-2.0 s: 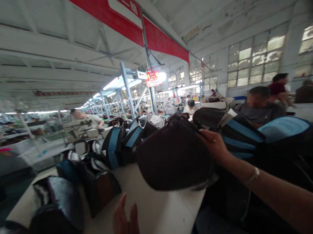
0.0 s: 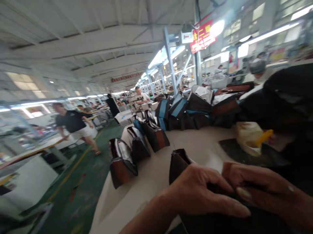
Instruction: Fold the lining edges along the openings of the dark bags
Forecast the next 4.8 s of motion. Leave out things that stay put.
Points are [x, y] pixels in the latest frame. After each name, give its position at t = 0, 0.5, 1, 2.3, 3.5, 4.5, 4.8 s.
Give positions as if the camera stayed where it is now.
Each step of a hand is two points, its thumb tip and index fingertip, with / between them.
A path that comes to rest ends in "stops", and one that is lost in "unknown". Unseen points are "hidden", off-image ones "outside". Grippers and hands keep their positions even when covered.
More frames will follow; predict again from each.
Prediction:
dark bag with blue stripe: [205, 201] [236, 202] [238, 204] [222, 206] [226, 224] stops
left hand: [253, 227]/[238, 206] [232, 187]/[231, 195] [229, 170]/[229, 195] [193, 178]/[189, 184] [221, 209]/[202, 217] [216, 201]/[205, 213] [209, 199]/[206, 215]
right hand: [234, 189]/[236, 204] [242, 189]/[240, 186] [259, 200]/[251, 201] unknown

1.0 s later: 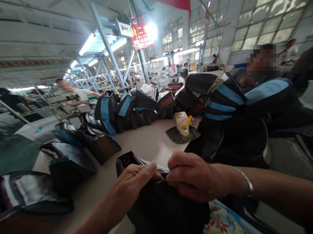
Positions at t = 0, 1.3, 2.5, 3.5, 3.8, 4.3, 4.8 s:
dark bag with blue stripe: [164, 198] [154, 207] [153, 229] [157, 227] [157, 228] [156, 230] [163, 226]
left hand: [158, 167]/[161, 190] [125, 195]/[122, 205] [149, 215]/outside [149, 206]/[140, 228] [143, 208]/[140, 229] [151, 209]/outside [154, 215]/outside

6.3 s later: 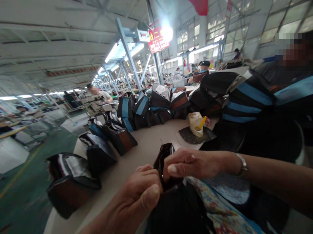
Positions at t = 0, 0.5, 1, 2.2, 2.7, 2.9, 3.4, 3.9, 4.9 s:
dark bag with blue stripe: [174, 198] [165, 188] [141, 183] [158, 197] [176, 191] [176, 191] [176, 192] [175, 193] [169, 203]
left hand: [160, 183]/[154, 203] [136, 151]/[140, 178] [127, 142]/[128, 151] [177, 205]/[173, 186] [181, 181]/[177, 182] [177, 180]/[176, 183] [178, 178]/[175, 184] [175, 175]/[172, 187] [179, 185]/[167, 199]
right hand: [169, 172]/[173, 181] [181, 152]/[169, 154] [180, 158]/[177, 158] [186, 203]/[181, 184] [187, 185]/[185, 174] [183, 188]/[180, 173] [183, 177]/[182, 176] [183, 175]/[180, 174] [188, 194]/[188, 196]

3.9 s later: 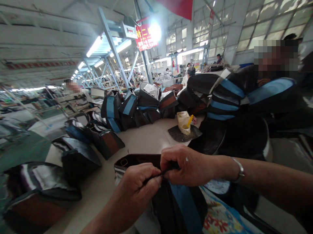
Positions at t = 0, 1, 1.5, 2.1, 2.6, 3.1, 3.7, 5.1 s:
dark bag with blue stripe: [161, 196] [155, 209] [164, 206] [154, 214] [156, 217] [158, 216] [160, 215] [162, 220]
left hand: [161, 177]/[158, 191] [165, 188]/[153, 204] [161, 183]/[156, 195] [145, 199]/[146, 194] [156, 203]/[150, 212] [158, 202]/[150, 211] [152, 201]/[146, 212] [158, 207]/[143, 228]
right hand: [169, 177]/[166, 176] [174, 196]/[175, 198] [171, 181]/[174, 185] [161, 232]/[154, 199] [164, 225]/[156, 190] [161, 203]/[157, 194] [159, 202]/[157, 193] [163, 211]/[164, 214]

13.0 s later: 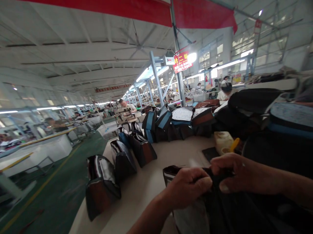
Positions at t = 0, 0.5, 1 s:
black bag with white lining: [208, 205] [220, 206] [226, 207]
left hand: [211, 180]/[209, 187] [218, 186]/[212, 192] [219, 184]/[213, 190]
right hand: [217, 189]/[221, 183] [227, 203]/[221, 187] [224, 187]/[220, 184]

